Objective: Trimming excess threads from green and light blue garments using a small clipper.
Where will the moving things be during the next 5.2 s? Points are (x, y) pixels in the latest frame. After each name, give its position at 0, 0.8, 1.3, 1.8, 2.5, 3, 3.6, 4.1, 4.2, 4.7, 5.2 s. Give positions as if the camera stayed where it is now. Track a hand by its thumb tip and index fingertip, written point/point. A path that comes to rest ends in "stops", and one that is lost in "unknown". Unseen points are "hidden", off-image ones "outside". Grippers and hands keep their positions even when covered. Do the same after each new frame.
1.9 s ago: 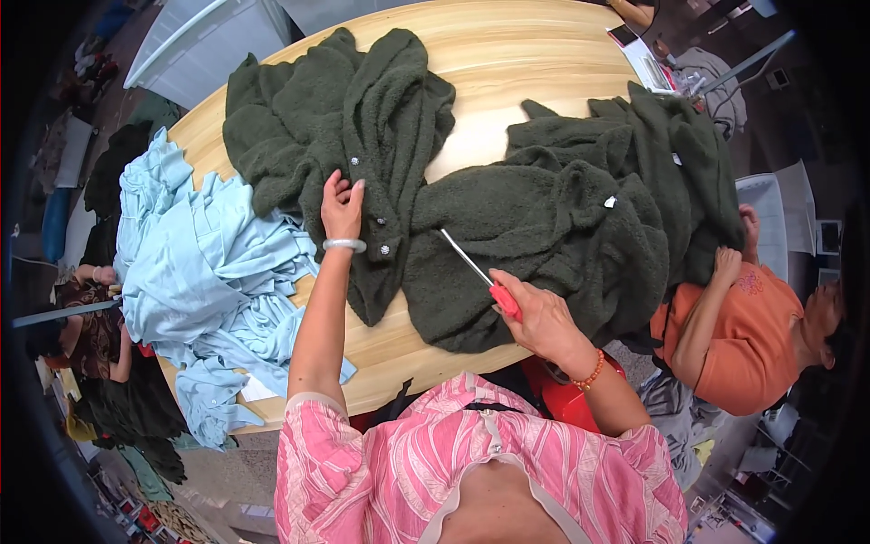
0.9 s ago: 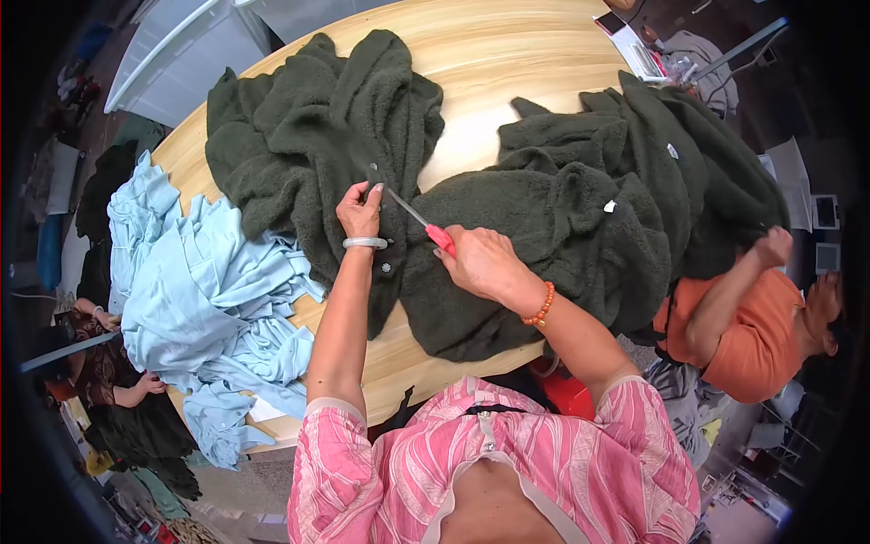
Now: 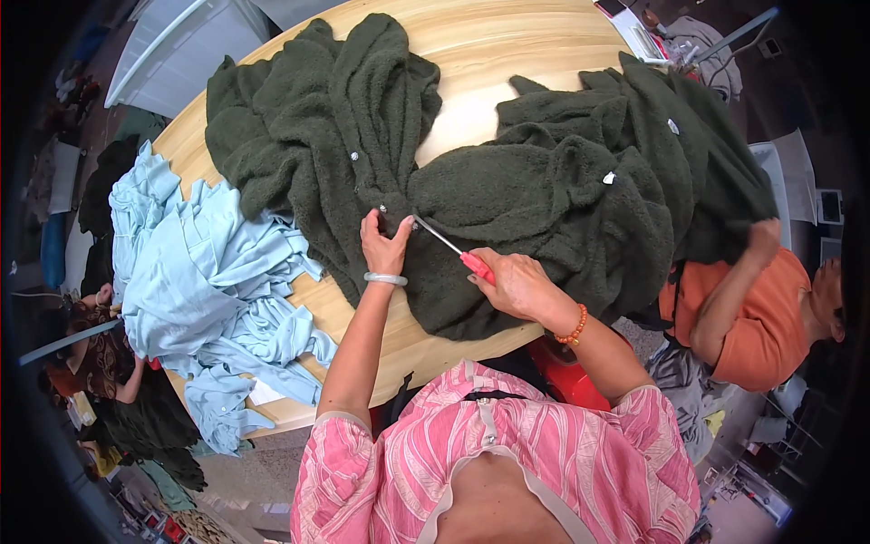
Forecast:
red-handled thread trimming tool: (458, 253) (492, 272) (500, 240) (596, 202) (503, 224) (494, 179) (593, 167) (550, 294) (546, 318) (536, 315) (515, 288)
dark green knit cardigan: (351, 150) (352, 136) (363, 146) (380, 176) (412, 199) (464, 207) (500, 201) (503, 201) (501, 198) (499, 193) (488, 191)
left hand: (405, 216)/(377, 208) (377, 182)/(357, 183) (434, 204)/(446, 194) (527, 216)/(552, 205) (314, 211)/(291, 215) (526, 313)/(530, 301) (452, 276)/(439, 235) (488, 236)/(483, 225) (482, 238)/(477, 229) (460, 245)/(459, 229) (462, 237)/(459, 240)
right hand: (476, 278)/(477, 257) (505, 296)/(503, 273) (517, 264)/(522, 247) (592, 240)/(588, 207) (514, 258)/(515, 228) (504, 225)/(509, 178) (587, 194)/(595, 186) (564, 326)/(565, 295) (562, 348)/(560, 318) (548, 345)/(548, 313) (530, 324)/(531, 293)

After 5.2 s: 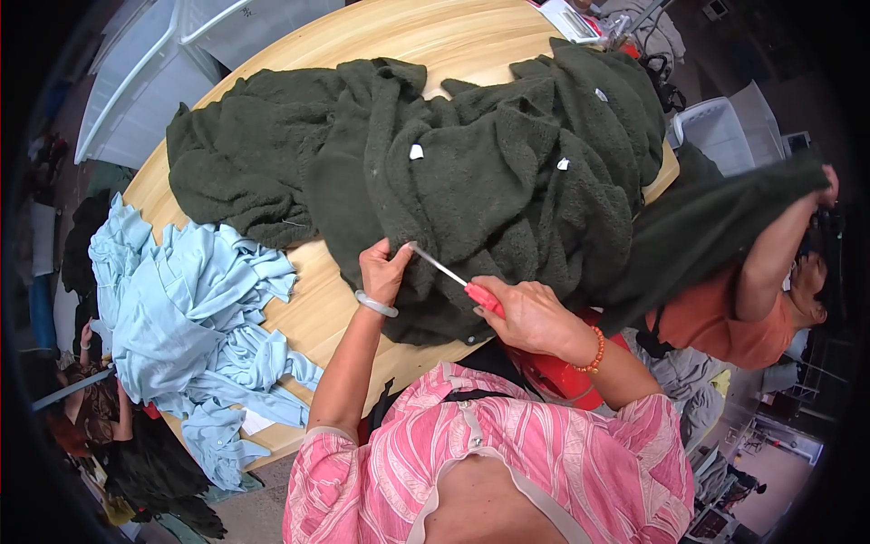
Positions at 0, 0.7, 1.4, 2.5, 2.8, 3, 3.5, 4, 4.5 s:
red-handled thread trimming tool: (462, 283) (461, 249) (464, 230) (463, 251) (463, 278) (472, 293) (397, 297) (553, 192) (551, 198)
dark green knit cardigan: (435, 197) (439, 196) (434, 196) (441, 197) (439, 203) (434, 221) (455, 211) (542, 199) (542, 199)
dark green knit cardigan: hidden hidden hidden hidden hidden (390, 82) (390, 82) (405, 66) (446, 115)
left hand: (411, 244)/(408, 247) (401, 200)/(391, 214) (377, 153)/(367, 147) (405, 187)/(401, 191) (394, 203)/(388, 211) (397, 259)/(382, 251) (562, 274)/(535, 274) (403, 98)/(388, 89) (465, 236)/(461, 205)
right hand: (483, 315)/(480, 286) (480, 279)/(480, 253) (484, 263)/(482, 234) (487, 271)/(486, 249) (485, 301)/(480, 276) (493, 319)/(490, 295) (442, 320)/(429, 294) (549, 223)/(556, 191) (553, 230)/(553, 194)

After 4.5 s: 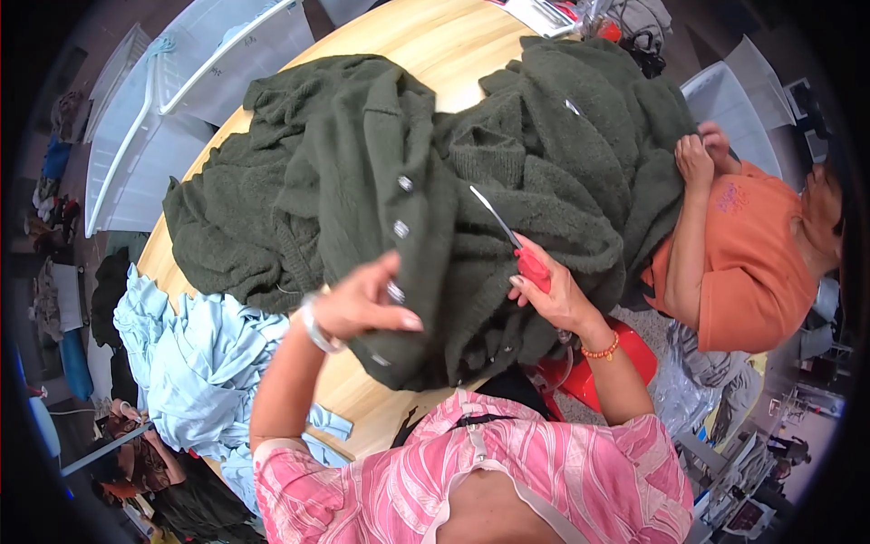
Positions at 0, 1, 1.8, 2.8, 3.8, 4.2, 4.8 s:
red-handled thread trimming tool: (515, 243) (488, 350) (488, 306) (496, 321) (494, 283) (514, 262) (509, 286)
dark green knit cardigan: (374, 190) (374, 190) (368, 178) (370, 180) (329, 185) (309, 200) (370, 281)
left hand: (417, 315)/(418, 271) (431, 249)/(409, 226) (425, 237)/(408, 217) (372, 257)/(381, 248) (353, 182)/(356, 151) (216, 145)/(249, 118) (419, 367)/(384, 345)
right hand: (520, 281)/(518, 237) (506, 378)/(502, 342) (506, 340)/(504, 302) (516, 352)/(509, 317) (508, 315)/(501, 275) (526, 302)/(522, 266) (510, 320)/(507, 287)

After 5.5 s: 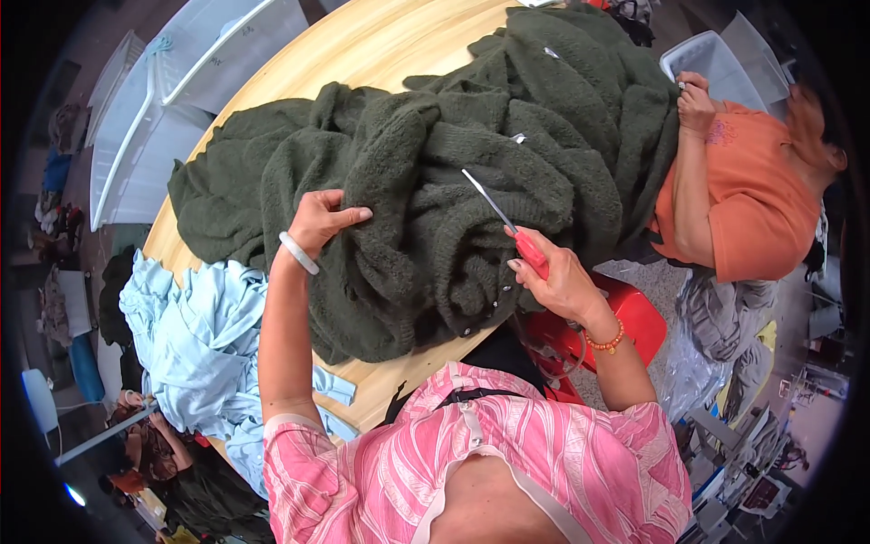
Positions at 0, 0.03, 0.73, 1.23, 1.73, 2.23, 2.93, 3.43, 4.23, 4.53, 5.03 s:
red-handled thread trimming tool: (511, 227) (507, 228) (487, 235) (440, 288) (413, 342) (388, 327) (386, 302) (386, 276) (400, 305) (413, 313) (411, 334)
dark green knit cardigan: (364, 211) (359, 213) (353, 216) (359, 235) (359, 234) (358, 223) (359, 220) (354, 213) (353, 219) (363, 219) (316, 211)
left hand: (367, 214)/(362, 211) (365, 218)/(358, 215) (274, 179)/(288, 176) (327, 302)/(329, 290) (332, 292)/(331, 280) (334, 293)/(333, 293) (319, 259)/(309, 276) (311, 229)/(309, 229) (326, 258)/(321, 263) (296, 266)/(281, 271) (367, 222)/(364, 202)
right hand: (516, 264)/(510, 230) (515, 264)/(509, 230) (501, 267)/(494, 232) (460, 314)/(447, 277) (441, 365)/(424, 332) (419, 349)/(403, 315) (414, 325)/(407, 293) (409, 304)/(407, 273) (424, 334)/(421, 307) (437, 339)/(429, 310) (420, 347)/(413, 330)

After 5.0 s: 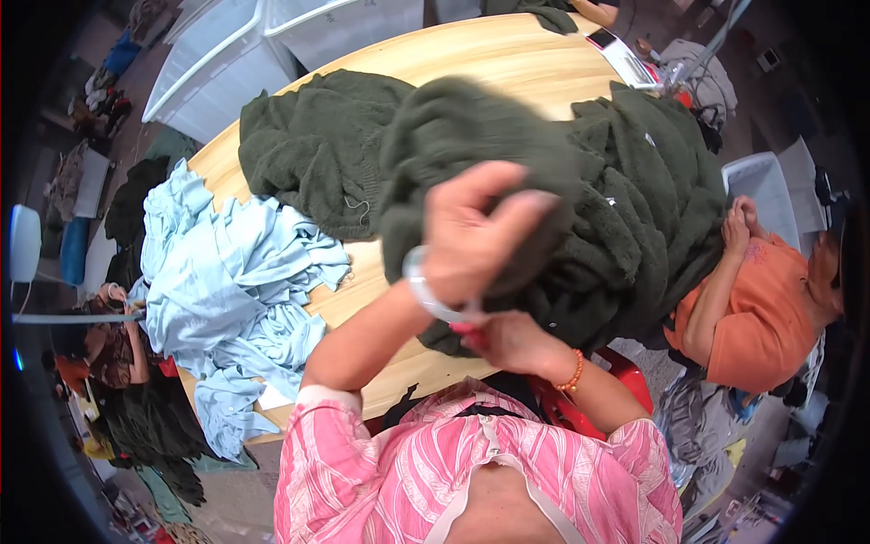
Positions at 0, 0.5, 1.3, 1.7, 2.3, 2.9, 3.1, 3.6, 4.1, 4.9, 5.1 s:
red-handled thread trimming tool: (465, 328) (509, 296) (582, 237) (564, 252) (521, 299) (498, 274) (497, 277) (503, 289) (499, 307) (506, 324) (503, 332)
dark green knit cardigan: (469, 177) (572, 210) (597, 202) stops
dark green knit cardigan: (313, 150) (313, 150) (362, 99) (383, 170) (403, 170) (421, 163) (423, 162) (409, 163) (408, 168) (391, 180) (395, 183)
left hand: (535, 202)/(537, 186) (632, 221)/(631, 219) (391, 147)/(375, 141) (450, 317)/(449, 300) (424, 208)/(421, 207) (432, 222)/(432, 218) (431, 221)/(431, 216) (442, 249)/(441, 249) (447, 257)/(444, 264) (450, 288)/(446, 291) (432, 276)/(434, 271)
right hand: (471, 342)/(467, 325) (612, 258)/(614, 258) (583, 268)/(586, 229) (570, 283)/(571, 247) (535, 328)/(533, 291) (515, 301)/(515, 273) (514, 305)/(511, 280) (515, 316)/(515, 287) (515, 335)/(514, 308) (524, 347)/(523, 318) (521, 358)/(517, 335)

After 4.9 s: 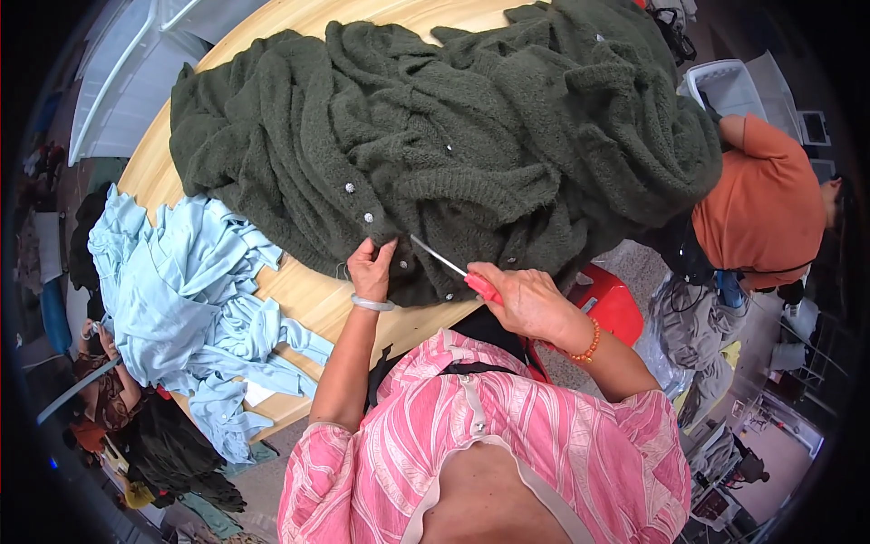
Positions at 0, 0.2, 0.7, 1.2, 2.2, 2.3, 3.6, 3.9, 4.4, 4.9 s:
red-handled thread trimming tool: (462, 273) (460, 285) (462, 284) (467, 289) (477, 248) (485, 233) (631, 232) (637, 215) (621, 162) (633, 235)
dark green knit cardigan: (275, 150) (273, 153) (273, 153) (275, 159) (273, 161) (262, 155) (501, 107) (481, 126) (479, 140) (485, 152)
left hand: (394, 240)/(392, 244) (370, 233)/(371, 227) (368, 234)/(372, 226) (408, 267)/(392, 260) (261, 177)/(252, 182) (260, 155)/(255, 161) (671, 65)/(661, 35) (478, 150)/(473, 140) (526, 218)/(501, 180) (516, 264)/(511, 246)
right hand: (488, 296)/(480, 264) (487, 311)/(477, 285) (488, 311)/(479, 278) (493, 311)/(485, 280) (499, 281)/(484, 244) (506, 270)/(490, 231) (620, 267)/(621, 222) (635, 248)/(633, 205) (622, 207)/(615, 163) (640, 268)/(633, 227)

